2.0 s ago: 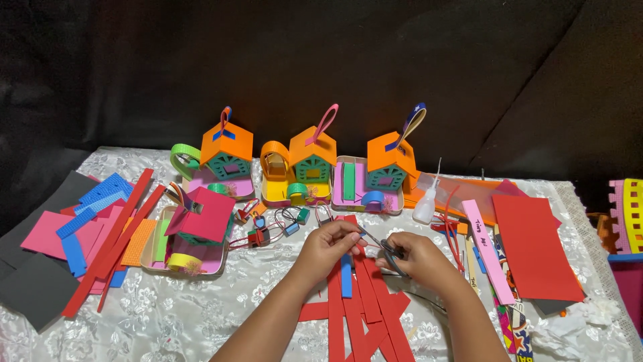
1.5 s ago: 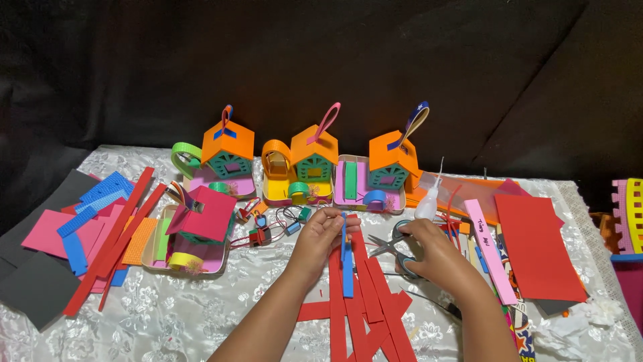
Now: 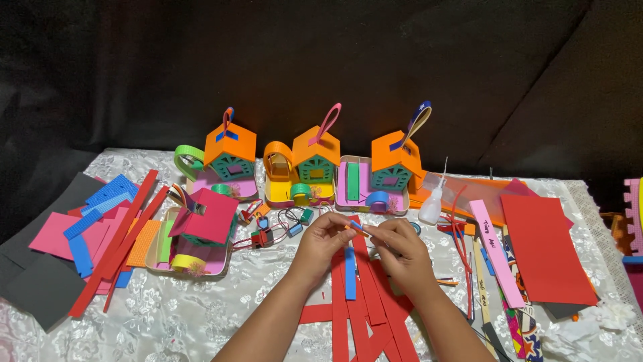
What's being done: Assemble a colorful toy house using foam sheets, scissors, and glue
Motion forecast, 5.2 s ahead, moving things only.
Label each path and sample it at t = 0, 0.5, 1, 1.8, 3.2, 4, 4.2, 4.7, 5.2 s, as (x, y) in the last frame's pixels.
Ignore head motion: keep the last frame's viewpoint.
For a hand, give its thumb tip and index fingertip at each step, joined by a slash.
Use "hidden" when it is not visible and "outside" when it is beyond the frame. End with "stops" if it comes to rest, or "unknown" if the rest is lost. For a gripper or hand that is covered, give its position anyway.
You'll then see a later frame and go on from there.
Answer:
black-handled scissors: (415, 232) (415, 232) (415, 232) (415, 232) (415, 232) (398, 245) (393, 235) (369, 251) (368, 248)
short thin blue foam strip: (357, 226) (354, 228) (354, 229) (366, 236) (376, 238) (367, 216) (359, 211) (365, 212) (366, 214)
thin orange foam strip: (348, 227) hidden hidden (360, 238) (362, 238) (349, 219) (344, 215) (348, 219) (349, 219)
left hand: (354, 232)/(350, 226) (355, 234)/(350, 227) (356, 234)/(355, 224) (357, 232)/(356, 224) (366, 242)/(366, 233) (341, 221)/(338, 223) (334, 217)/(331, 220) (340, 220)/(334, 226) (342, 221)/(336, 224)
right hand: (379, 241)/(365, 226) (379, 243)/(362, 230) (377, 242)/(362, 231) (368, 241)/(364, 231) (372, 244)/(367, 236) (409, 260)/(406, 239) (404, 256)/(401, 238) (365, 256)/(367, 262) (363, 255)/(368, 262)

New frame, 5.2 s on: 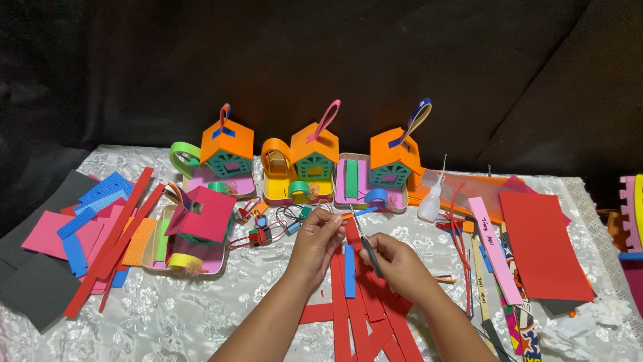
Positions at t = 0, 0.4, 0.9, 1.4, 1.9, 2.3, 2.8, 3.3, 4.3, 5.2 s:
black-handled scissors: (367, 245) (366, 245) (368, 243) (373, 244) (395, 232) (432, 241) stops
short thin blue foam strip: (365, 211) (365, 210) (366, 211) (368, 220) (368, 220) (368, 220) (368, 222) (382, 212) (361, 231) (367, 231)
thin orange foam strip: (347, 216) (347, 215) (349, 216) (354, 222) (335, 213) (351, 221) (361, 231) (357, 227) (362, 235) (368, 235)
left hand: (340, 218)/(334, 222) (339, 218)/(335, 222) (341, 219)/(335, 222) (349, 223)/(349, 225) (335, 214)/(335, 213) (351, 222)/(351, 215) (362, 234)/(364, 224) (359, 232)/(358, 220) (364, 240)/(358, 229) (358, 231)/(360, 227)
right hand: (361, 253)/(366, 259) (360, 251)/(367, 259) (363, 245)/(372, 266) (368, 240)/(379, 266) (405, 246)/(412, 239) (373, 234)/(380, 231) (373, 234)/(375, 228) (385, 223)/(386, 222) (372, 238)/(367, 233) (385, 230)/(379, 224)

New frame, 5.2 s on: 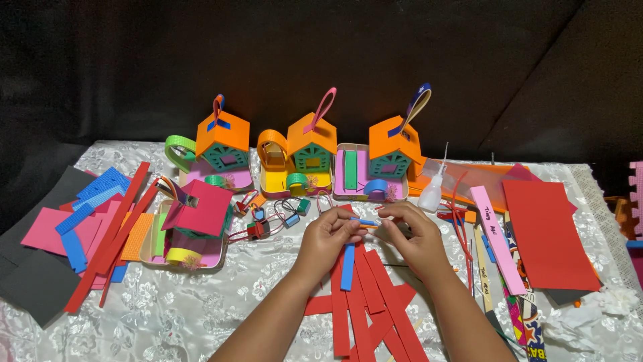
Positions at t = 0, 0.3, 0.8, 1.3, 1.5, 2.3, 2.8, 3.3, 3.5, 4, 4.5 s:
black-handled scissors: (411, 230) (411, 230) (411, 230) (411, 230) (411, 230) (411, 230) (411, 230) (411, 230) (411, 230) (399, 246) (408, 244)
short thin blue foam strip: (365, 222) (362, 222) (363, 222) (363, 223) (362, 224) (363, 221) (378, 211) (362, 226) stops
thin orange foam strip: (367, 226) (364, 227) (365, 226) (364, 228) (365, 229) (367, 224) (379, 207) (373, 242) stops
wide blue foam strip: (348, 266) (348, 266) (348, 266) (348, 266) (348, 266) (348, 266) (348, 266) (351, 265) (351, 261) (339, 242) (317, 216)
left hand: (357, 222)/(359, 218) (358, 224)/(362, 218) (358, 224)/(361, 217) (359, 226)/(361, 219) (359, 226)/(361, 221) (357, 224)/(360, 217) (339, 212)/(346, 207) (362, 247)/(346, 249) (359, 253)/(347, 252) (343, 226)/(347, 231) (315, 199)/(316, 205)
right hand: (384, 221)/(378, 214) (373, 229)/(369, 223) (376, 228)/(372, 223) (375, 227)/(372, 222) (374, 227)/(374, 225) (377, 228)/(374, 215) (386, 220)/(386, 212) (415, 215)/(417, 233) (411, 218)/(414, 232) (399, 235)/(391, 232) (425, 246)/(422, 224)

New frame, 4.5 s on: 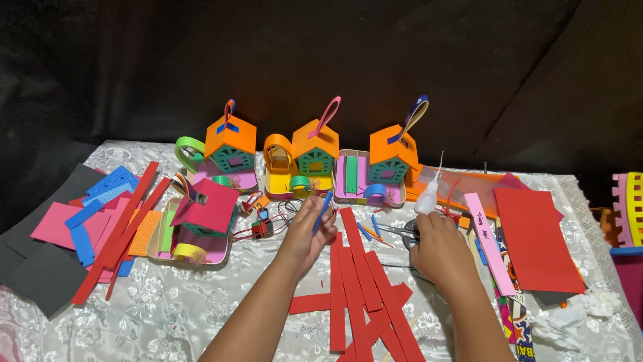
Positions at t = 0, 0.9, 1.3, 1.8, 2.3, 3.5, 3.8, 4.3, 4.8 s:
black-handled scissors: (409, 234) (405, 216) (381, 233) (366, 236) (367, 236) (372, 238) stops
wide blue foam strip: (323, 213) (332, 200) (338, 199) (340, 201) (340, 203) (345, 214) (344, 215) (343, 215) (347, 218)
left hand: (319, 199)/(320, 205) (336, 207)/(335, 205) (344, 212)/(342, 209) (347, 215)/(346, 212) (348, 217)/(346, 215) (355, 230)/(357, 220) (356, 231)/(358, 221) (356, 230)/(358, 220) (348, 224)/(349, 217)
right hand: (421, 247)/(419, 227) (423, 220)/(409, 205) (369, 245)/(381, 224) (356, 251)/(368, 239) (356, 252)/(372, 244) (367, 251)/(383, 250) (369, 251)/(385, 249) (376, 249)/(392, 247) (372, 250)/(386, 248)

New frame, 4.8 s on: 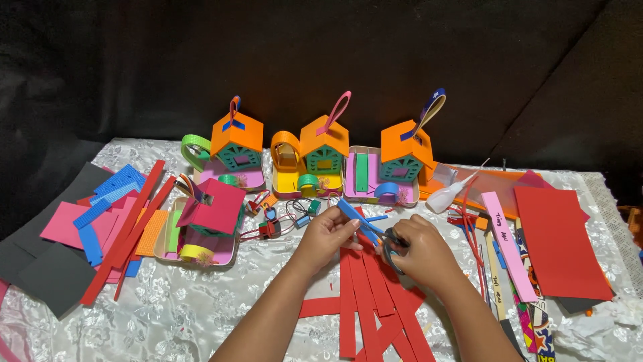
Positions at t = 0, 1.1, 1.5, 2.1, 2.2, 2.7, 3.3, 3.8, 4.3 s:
wide blue foam strip: (357, 220) (362, 228) (365, 232) (366, 230) (366, 230) (369, 237) (371, 236) (375, 244) (375, 242)
left hand: (357, 225)/(359, 218) (363, 231)/(368, 223) (363, 235)/(370, 229) (355, 223)/(359, 217) (356, 223)/(359, 218) (359, 227)/(362, 223) (359, 228)/(363, 223) (364, 236)/(369, 229) (359, 226)/(363, 222)

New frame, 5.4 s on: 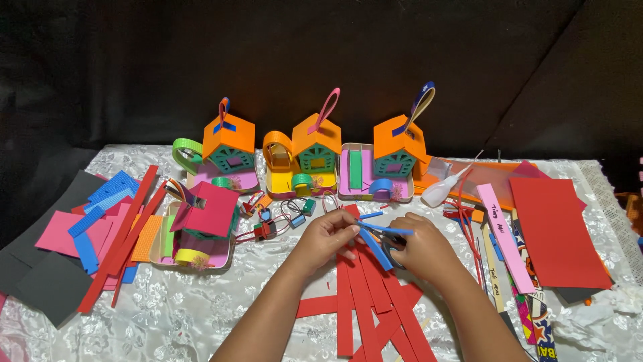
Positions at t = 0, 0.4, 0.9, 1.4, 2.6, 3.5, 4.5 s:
black-handled scissors: (385, 239) (385, 243) (384, 241) (394, 232) (402, 221) (399, 215) (399, 220)
wide blue foam strip: (376, 249) (376, 253) (372, 254) (362, 261) (360, 285) stops
long thin blue foam strip: (387, 230) (385, 235) (385, 232) (372, 215) (368, 219) (352, 233) (351, 224)
left hand: (358, 232)/(362, 230) (358, 234)/(363, 233) (356, 235)/(361, 233) (354, 233)/(359, 238) (365, 232)/(374, 222) (346, 210)/(347, 203) (343, 208)/(339, 207)
right hand: (385, 249)/(393, 243) (386, 251)/(396, 245) (392, 247)/(393, 243) (392, 243)/(399, 241) (392, 223)/(404, 221) (402, 236)/(408, 206) (405, 239)/(415, 224)

